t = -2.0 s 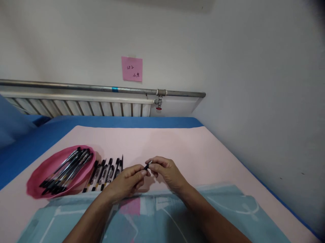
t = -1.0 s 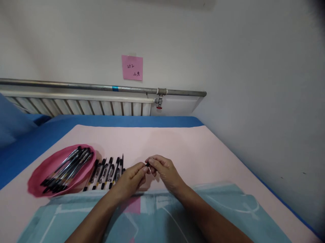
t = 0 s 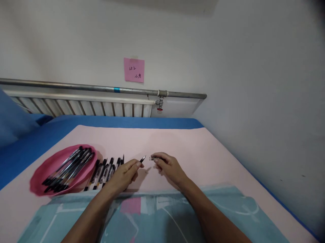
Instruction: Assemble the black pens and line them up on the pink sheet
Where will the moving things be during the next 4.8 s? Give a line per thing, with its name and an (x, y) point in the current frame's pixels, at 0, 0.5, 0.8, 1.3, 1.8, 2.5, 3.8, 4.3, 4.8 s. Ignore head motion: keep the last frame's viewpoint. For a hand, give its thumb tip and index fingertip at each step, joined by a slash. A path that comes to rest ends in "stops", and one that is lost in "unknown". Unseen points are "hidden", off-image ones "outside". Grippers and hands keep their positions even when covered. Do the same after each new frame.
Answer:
black gel pen: (140, 163) (143, 167) (144, 171) (143, 171) (144, 172) (126, 157) hidden hidden hidden
clear pen cap with black clip: (154, 159) (157, 161) (156, 163) (150, 165) (151, 166) (132, 151) hidden hidden hidden
clear pen cap with black clip: (124, 173) (124, 173) (124, 173) (124, 173) (124, 173) (124, 173) (124, 173) (125, 176) (133, 170)
left hand: (140, 162)/(143, 169) (144, 168)/(144, 177) (146, 173)/(144, 180) (147, 175)/(148, 177) (148, 175)/(150, 177) (128, 158)/(130, 162) (116, 162)/(118, 164) (119, 164)/(119, 167) (123, 162)/(121, 164)
right hand: (155, 159)/(151, 157) (157, 161)/(152, 159) (153, 165)/(151, 161) (146, 167)/(145, 168) (147, 163)/(147, 169) (148, 159)/(145, 165) (144, 170)/(144, 175) (133, 180)/(122, 179) (139, 177)/(134, 179)

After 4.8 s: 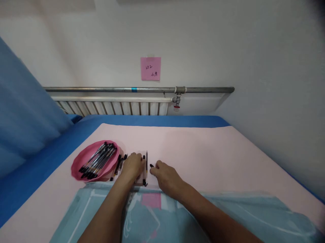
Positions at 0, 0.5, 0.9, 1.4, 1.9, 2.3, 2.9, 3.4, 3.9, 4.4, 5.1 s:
clear pen barrel with black grip: (144, 169) (149, 170) (156, 165) (162, 168) (166, 168) (175, 162) (175, 164) (152, 156) (143, 153) (162, 160) (166, 162)
thin black ink refill: (147, 164) (152, 160) (158, 160) (167, 156) (197, 145) (204, 144) (201, 146) (156, 143) (148, 144) (168, 154) hidden
clear pen cap with black clip: (152, 167) (162, 162) (166, 161) (168, 164) (170, 167) stops
small metal pen tip: (146, 184) (146, 184) (146, 184) (146, 184) (146, 184) (146, 184) (146, 184) (146, 184) (147, 181) (174, 151) (169, 157)
left hand: (143, 159)/(141, 160) (151, 162)/(148, 163) (155, 165)/(152, 164) (162, 161)/(160, 165) (165, 163)/(164, 168) (168, 166)/(170, 169) (168, 167)/(170, 170) (152, 152)/(155, 150) (149, 149)/(152, 147) (164, 160)/(166, 161) (167, 164)/(167, 168)
right hand: (158, 174)/(153, 176) (165, 168)/(161, 168) (169, 168)/(165, 169) (164, 168)/(162, 166) (183, 147)/(183, 150) (186, 147)/(186, 149) (183, 150)/(182, 152) (165, 168)/(162, 170) (151, 182)/(149, 186) (178, 149)/(175, 148) (171, 156)/(169, 154)

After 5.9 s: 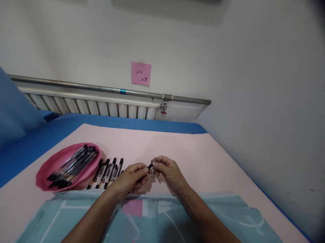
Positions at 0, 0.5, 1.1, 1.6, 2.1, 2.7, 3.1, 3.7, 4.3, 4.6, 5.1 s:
right hand: (154, 163)/(151, 162) (153, 162)/(154, 166) (154, 161)/(150, 161) (154, 161)/(153, 166) (153, 163)/(152, 167) (152, 164)/(150, 165) (152, 164)/(151, 167) (153, 164)/(150, 163) (152, 162)/(153, 167) (152, 165)/(148, 164) (151, 164)/(149, 169)

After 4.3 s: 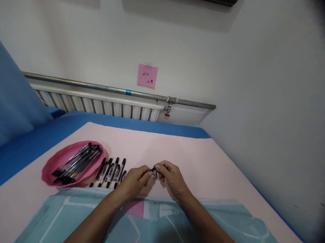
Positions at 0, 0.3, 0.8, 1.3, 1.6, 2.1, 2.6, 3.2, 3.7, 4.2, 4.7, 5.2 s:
clear pen barrel with black grip: (150, 171) (151, 173) (152, 172) (150, 172) (150, 171) (145, 170) (145, 173) (146, 173) (147, 172) (146, 178) stops
clear pen cap with black clip: (155, 174) hidden hidden hidden hidden (155, 169) (155, 171) (162, 163) (160, 164) (153, 175) stops
left hand: (151, 172)/(149, 180) (153, 172)/(154, 179) (154, 172)/(153, 179) (152, 172)/(152, 179) (150, 173)/(151, 176) (148, 170)/(150, 171) (149, 174)/(149, 176) (149, 174)/(149, 176) (149, 174)/(150, 175) (150, 180)/(148, 184) stops
right hand: (156, 165)/(156, 169) (156, 167)/(152, 166) (155, 166)/(153, 171) (155, 165)/(154, 169) (155, 163)/(153, 168) (155, 172)/(155, 170) (158, 175)/(153, 166) (163, 162)/(163, 157) (160, 163)/(162, 160) (151, 177)/(150, 178) (150, 181)/(150, 185) (150, 181)/(151, 185)

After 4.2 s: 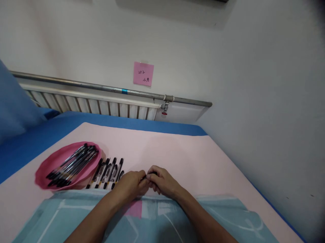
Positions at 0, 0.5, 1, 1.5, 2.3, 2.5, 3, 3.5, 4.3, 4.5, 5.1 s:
clear pen barrel with black grip: (144, 178) (144, 180) (145, 179) (146, 179) (146, 179) (146, 177) (95, 150) (77, 154) hidden hidden hidden
clear pen cap with black clip: (150, 174) (150, 176) (151, 176) (152, 176) (152, 176) (151, 175) (102, 143) (82, 148) hidden hidden hidden
clear pen barrel with black grip: (118, 173) (118, 173) (118, 173) (118, 173) (118, 173) (118, 173) (118, 173) (118, 173) (119, 169) (120, 169) (133, 173)
clear pen cap with black clip: (121, 175) (121, 175) (121, 175) (121, 175) (121, 175) (121, 175) (121, 175) (121, 175) (121, 175) (121, 175) (126, 181)
left hand: (147, 179)/(145, 183) (147, 181)/(144, 182) (148, 180)/(145, 183) (148, 180)/(146, 183) (149, 181)/(148, 184) (147, 179)/(146, 182) (100, 150)/(98, 152) (77, 158)/(79, 157) (120, 164)/(118, 166) (120, 164)/(118, 165) (132, 174)/(131, 174)
right hand: (149, 176)/(148, 177) (147, 180)/(148, 184) (148, 180)/(148, 184) (148, 181)/(149, 184) (148, 180)/(148, 183) (148, 180)/(147, 181) (147, 176)/(147, 177) (147, 178)/(146, 179) stops

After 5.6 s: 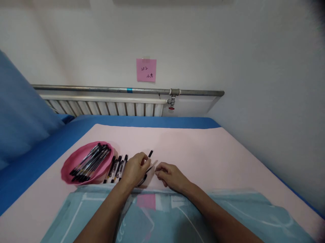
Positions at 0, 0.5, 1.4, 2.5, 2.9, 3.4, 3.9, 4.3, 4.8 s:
clear pen barrel with black grip: (145, 161) (161, 164) (161, 165) (153, 170) (153, 170) stops
thin black ink refill: (147, 171) (148, 171) (150, 172) (139, 151) (139, 151) (136, 150) (134, 149) stops
clear pen cap with black clip: (143, 180) hidden hidden (154, 185) stops
left hand: (149, 159)/(148, 162) (154, 163)/(153, 166) (147, 173)/(148, 174) (142, 150)/(141, 149) (139, 148)/(139, 147) (137, 147)/(135, 145) (135, 146)/(133, 144) (134, 146)/(134, 144) (132, 145)/(132, 143)
right hand: (157, 173)/(157, 173) (159, 164)/(160, 168) (158, 166)/(162, 169) (154, 176)/(154, 177) (154, 176)/(151, 173) (154, 175)/(151, 175) (154, 176)/(151, 176) (154, 176)/(152, 177) (154, 178)/(153, 179)

